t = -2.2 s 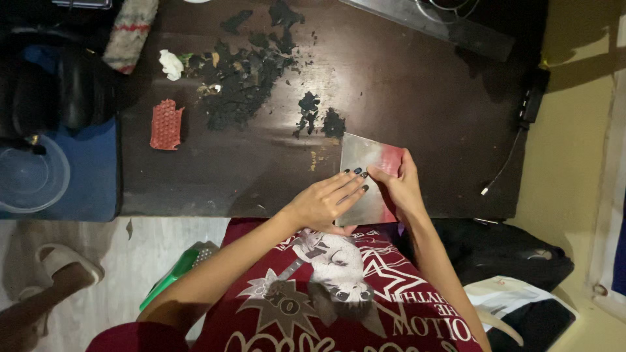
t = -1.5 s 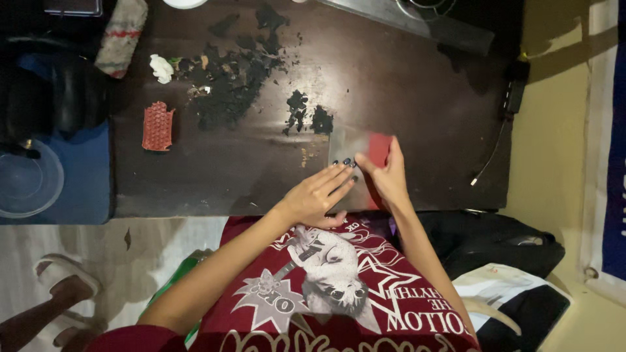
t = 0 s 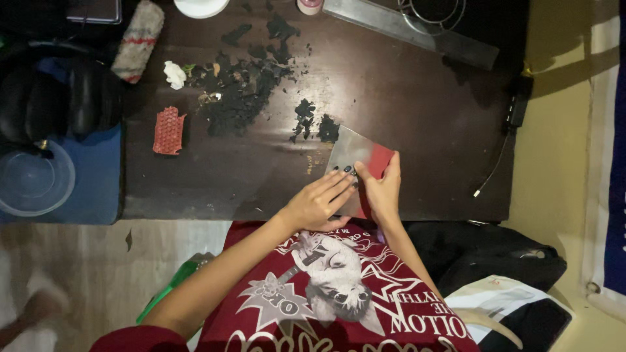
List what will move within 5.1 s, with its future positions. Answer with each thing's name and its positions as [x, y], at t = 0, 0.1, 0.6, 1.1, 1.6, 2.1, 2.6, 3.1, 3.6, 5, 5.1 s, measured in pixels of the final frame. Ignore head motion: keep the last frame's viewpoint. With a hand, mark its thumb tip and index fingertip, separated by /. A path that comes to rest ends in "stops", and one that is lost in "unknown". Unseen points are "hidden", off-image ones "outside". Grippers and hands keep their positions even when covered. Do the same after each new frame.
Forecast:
metal scraper with red handle: [356, 173] [356, 171] [343, 157] [357, 168] [352, 159] [371, 143] [370, 143] [365, 138] [350, 135] [374, 175] [374, 174]
left hand: [347, 216]/[350, 187] [345, 214]/[349, 185] [345, 202]/[345, 172] [342, 212]/[347, 181] [342, 205]/[344, 174] [351, 208]/[350, 170] [360, 195]/[361, 170] [359, 196]/[359, 169] [361, 194]/[359, 167] [347, 216]/[353, 182] [348, 215]/[353, 181]
right hand: [358, 163]/[375, 148] [356, 162]/[377, 147] [346, 146]/[368, 132] [357, 158]/[381, 145] [350, 147]/[369, 129] [366, 130]/[376, 108] [366, 131]/[374, 108] [360, 127]/[365, 105] [343, 123]/[348, 99] [377, 166]/[404, 153] [377, 165]/[403, 153]

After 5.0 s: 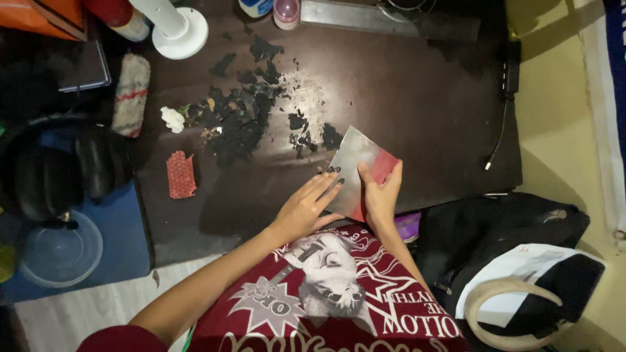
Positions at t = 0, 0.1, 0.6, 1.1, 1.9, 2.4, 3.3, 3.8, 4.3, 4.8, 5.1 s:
metal scraper with red handle: [359, 174] [359, 174] [363, 176] [341, 190] [346, 189] [356, 183] [351, 180] stops
left hand: [340, 218]/[339, 185] [340, 218]/[339, 184] [344, 222]/[342, 188] [329, 235]/[334, 191] [325, 232]/[330, 193] [314, 209]/[324, 197] [323, 173]/[314, 190] [319, 177]/[311, 194] [323, 166]/[313, 185] stops
right hand: [361, 164]/[386, 147] [361, 164]/[384, 147] [363, 162]/[381, 144] [349, 181]/[363, 163] [350, 178]/[371, 161] [371, 184]/[381, 175] [366, 184]/[375, 174] [366, 189]/[372, 180] [367, 176]/[373, 166] stops

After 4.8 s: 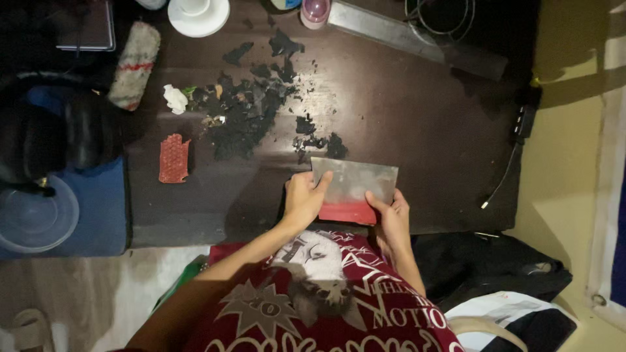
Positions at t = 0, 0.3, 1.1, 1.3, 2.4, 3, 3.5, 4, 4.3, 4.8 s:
metal scraper with red handle: [353, 190] [353, 189] [363, 189] [363, 187] [378, 171] [394, 160] [367, 117] [345, 104] [347, 108] [349, 109]
left hand: [332, 172]/[314, 192] [331, 171]/[317, 191] [340, 172]/[323, 192] [340, 169]/[325, 191] [347, 165]/[353, 182] [357, 162]/[365, 177] [314, 111]/[291, 68] [328, 107]/[312, 82] [327, 113]/[317, 64] [325, 117]/[320, 69]
right hand: [369, 194]/[374, 183] [369, 192]/[375, 182] [381, 194]/[389, 185] [381, 188]/[390, 180] [397, 172]/[404, 163] [418, 177]/[424, 172] [374, 111]/[376, 88] [370, 111]/[382, 98] [356, 126]/[386, 109] [353, 129]/[384, 104]

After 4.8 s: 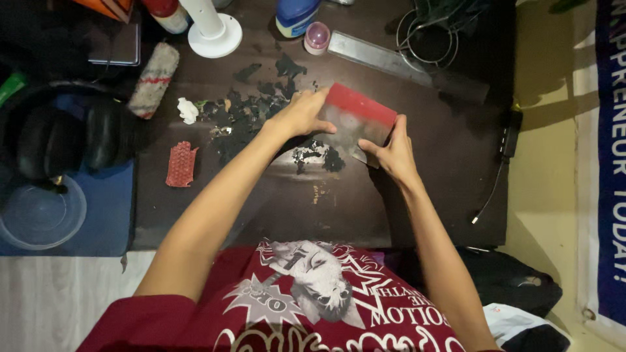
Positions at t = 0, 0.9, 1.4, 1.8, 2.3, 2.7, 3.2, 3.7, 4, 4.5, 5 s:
left hand: [332, 130]/[329, 89] [329, 131]/[331, 87] [326, 132]/[323, 94] [330, 136]/[344, 103] [335, 135]/[346, 96] [339, 134]/[347, 89] [332, 130]/[339, 94] [328, 128]/[331, 91] [328, 131]/[327, 88] [321, 134]/[311, 102] [323, 133]/[320, 97]
right hand: [359, 141]/[386, 120] [357, 139]/[383, 119] [358, 142]/[384, 125] [358, 153]/[387, 138] [362, 151]/[392, 137] [364, 151]/[397, 137] [359, 147]/[391, 134] [357, 140]/[386, 122] [358, 141]/[387, 120] [354, 140]/[380, 113] [358, 139]/[383, 115]

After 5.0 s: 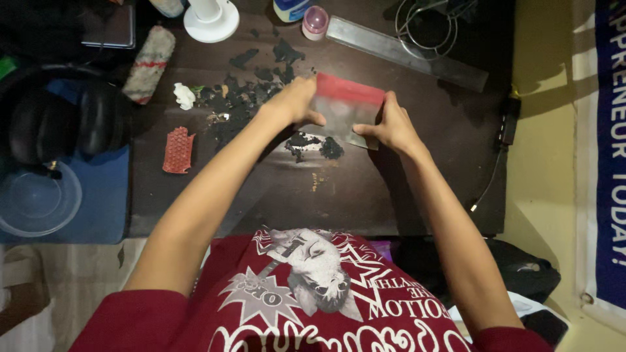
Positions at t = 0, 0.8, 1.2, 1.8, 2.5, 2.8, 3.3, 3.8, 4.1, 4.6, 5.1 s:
metal scraper with red handle: [345, 110] [350, 112] [352, 118] [398, 181] [364, 189] [362, 183] [362, 178] [362, 179] [364, 188] [361, 176] [374, 190]
left hand: [320, 124]/[316, 88] [323, 124]/[327, 84] [330, 124]/[336, 82] [354, 147]/[366, 127] [340, 210]/[343, 183] [340, 226]/[350, 189] [342, 221]/[346, 186] [340, 225]/[346, 190] [344, 233]/[349, 196] [345, 222]/[347, 189] [357, 239]/[373, 210]
right hand: [355, 130]/[381, 105] [358, 133]/[386, 112] [365, 133]/[383, 116] [404, 190]/[405, 179] [362, 189]/[367, 181] [361, 181]/[365, 178] [360, 177]/[363, 171] [361, 177]/[365, 173] [362, 184]/[368, 183] [359, 173]/[362, 170] [376, 184]/[374, 181]

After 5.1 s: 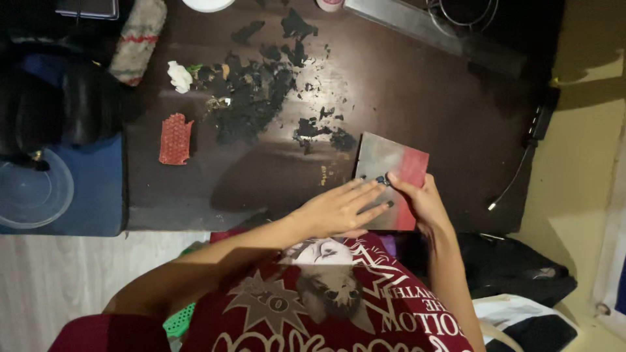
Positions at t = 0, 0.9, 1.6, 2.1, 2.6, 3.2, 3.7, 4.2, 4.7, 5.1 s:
metal scraper with red handle: [388, 182] [382, 177] [384, 182] [394, 179] [400, 188] [406, 176] [429, 189] [456, 202] [466, 202] [466, 201]
red textured scrub pad: [175, 139] [175, 139] [175, 139] [175, 139] [175, 139] [159, 120] [212, 126] [315, 118] [375, 138] [388, 94]
small pile of black flakes: [324, 133] [324, 133] [324, 133] [324, 133] [324, 133] [324, 133] [324, 133] [336, 133] hidden hidden
left hand: [366, 233]/[386, 204] [360, 225]/[376, 194] [357, 232]/[376, 199] [367, 235]/[384, 195] [303, 125]/[291, 119] [174, 121]/[141, 98] [223, 145]/[199, 113] [316, 133]/[321, 115] [362, 142]/[374, 123] [378, 113]/[388, 85]
right hand: [391, 176]/[389, 171] [377, 170]/[380, 166] [379, 174]/[379, 171] [394, 172]/[395, 166] [404, 182]/[409, 172] [412, 170]/[421, 159] [436, 182]/[447, 173] [468, 195]/[480, 187] [478, 196]/[493, 186] [479, 196]/[493, 187]

